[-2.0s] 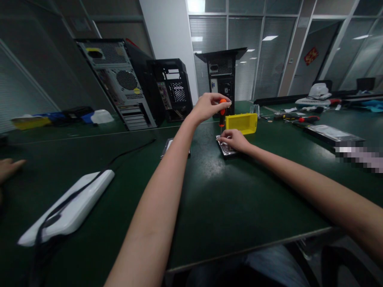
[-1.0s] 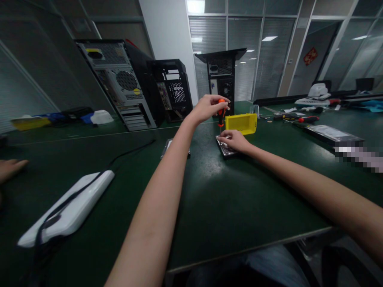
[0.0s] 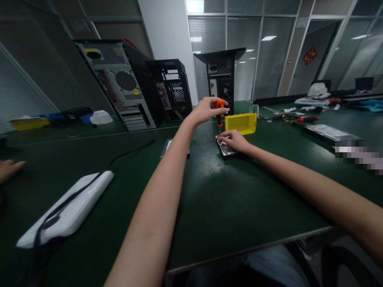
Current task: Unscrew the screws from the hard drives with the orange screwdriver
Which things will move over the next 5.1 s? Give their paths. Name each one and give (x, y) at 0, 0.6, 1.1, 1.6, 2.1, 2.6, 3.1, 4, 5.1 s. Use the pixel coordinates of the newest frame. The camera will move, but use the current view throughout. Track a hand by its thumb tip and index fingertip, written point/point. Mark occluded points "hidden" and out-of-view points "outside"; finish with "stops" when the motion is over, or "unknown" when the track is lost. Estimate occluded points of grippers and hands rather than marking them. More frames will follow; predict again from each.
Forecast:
left hand: (228, 112)/(229, 106) (228, 112)/(229, 106) (229, 113)/(229, 107) (228, 113)/(229, 106) (228, 110)/(227, 101) (227, 113)/(227, 106) (225, 111)/(228, 105) (225, 111)/(228, 104) (225, 122)/(227, 118)

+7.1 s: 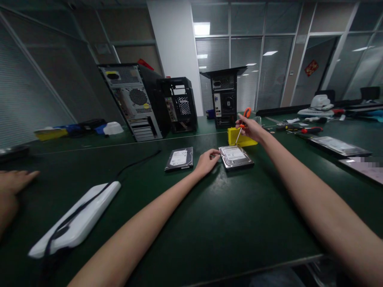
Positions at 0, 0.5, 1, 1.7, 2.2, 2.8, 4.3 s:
orange and black screwdriver: (242, 124) (236, 125) (229, 129) (228, 131) (224, 131) (224, 130) (221, 128)
right hand: (239, 113)/(238, 122) (231, 113)/(238, 114) (225, 114)/(228, 114) (223, 118)/(224, 117) (218, 119)/(218, 120) (214, 120)/(219, 120) (213, 116)/(213, 117)

